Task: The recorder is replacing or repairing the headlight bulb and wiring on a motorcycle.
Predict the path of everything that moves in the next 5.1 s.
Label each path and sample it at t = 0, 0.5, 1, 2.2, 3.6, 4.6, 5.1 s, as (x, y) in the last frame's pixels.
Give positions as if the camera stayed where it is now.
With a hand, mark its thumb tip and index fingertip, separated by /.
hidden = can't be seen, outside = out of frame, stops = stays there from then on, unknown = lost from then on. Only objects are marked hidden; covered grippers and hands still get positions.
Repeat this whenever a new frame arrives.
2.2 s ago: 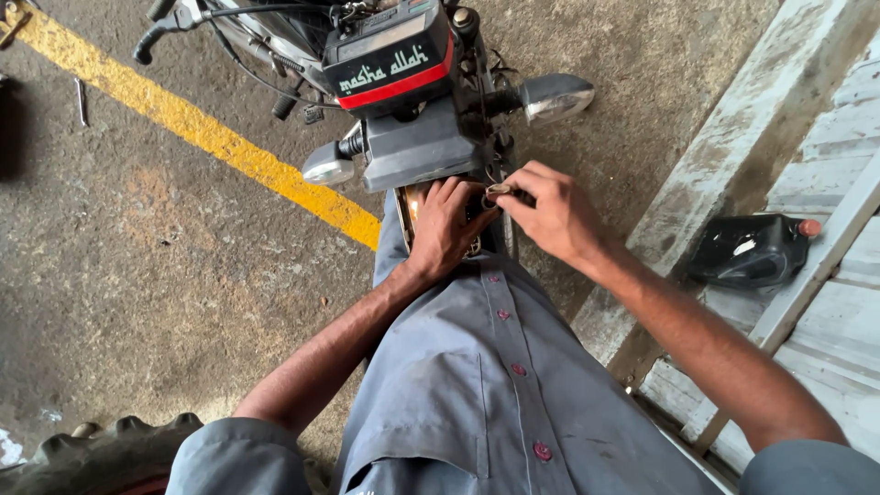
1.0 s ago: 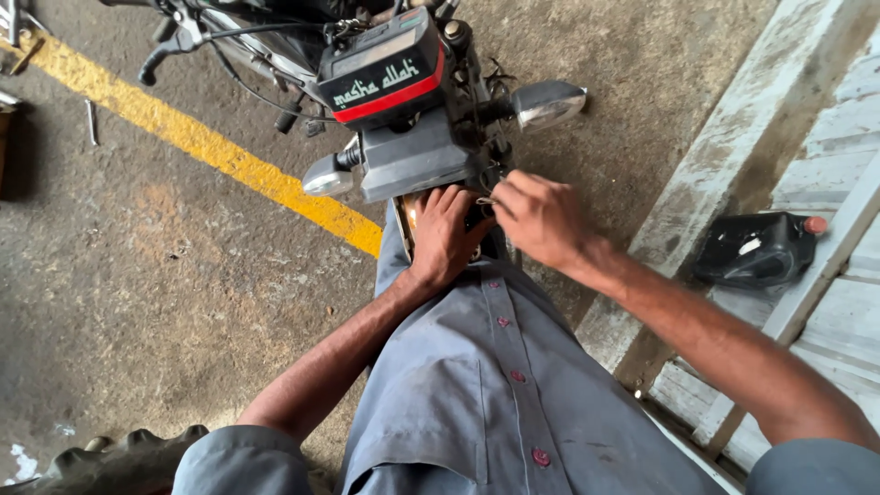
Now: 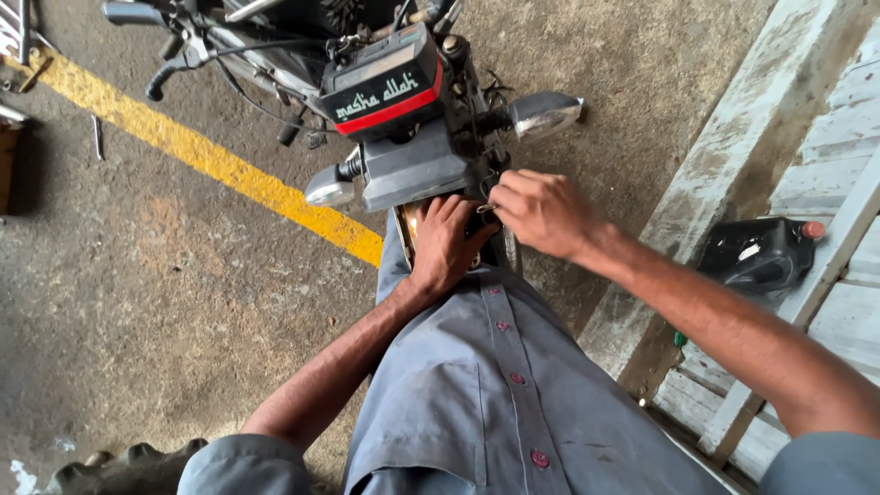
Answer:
folded red sandpaper: (485, 208) (487, 212) (504, 187) (492, 203) (496, 197) (492, 213) (490, 220)

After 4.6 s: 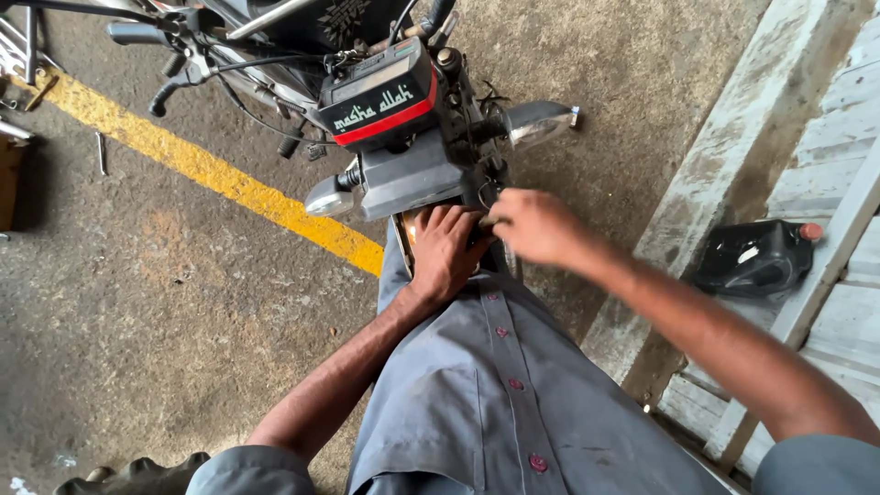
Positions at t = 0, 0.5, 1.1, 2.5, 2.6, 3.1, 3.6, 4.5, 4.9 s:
folded red sandpaper: (488, 220) (486, 228) (487, 229) (524, 208) (520, 210) (474, 221) (510, 218) (465, 231) (451, 229)
round headlight bulb socket: (485, 219) (485, 219) (486, 222) (480, 226) (479, 226) (475, 231) (485, 242) (429, 241) (424, 241)
left hand: (488, 240)/(481, 214) (488, 235)/(482, 214) (490, 238)/(482, 215) (482, 240)/(476, 213) (481, 241)/(476, 214) (478, 244)/(473, 217) (471, 268)/(471, 228) (423, 245)/(416, 233) (426, 251)/(411, 238)
right hand: (500, 220)/(499, 217) (494, 228)/(499, 226) (495, 232)/(499, 227) (531, 215)/(520, 212) (525, 218)/(515, 217) (481, 227)/(493, 218) (509, 227)/(508, 228) (466, 238)/(461, 235) (451, 237)/(449, 236)

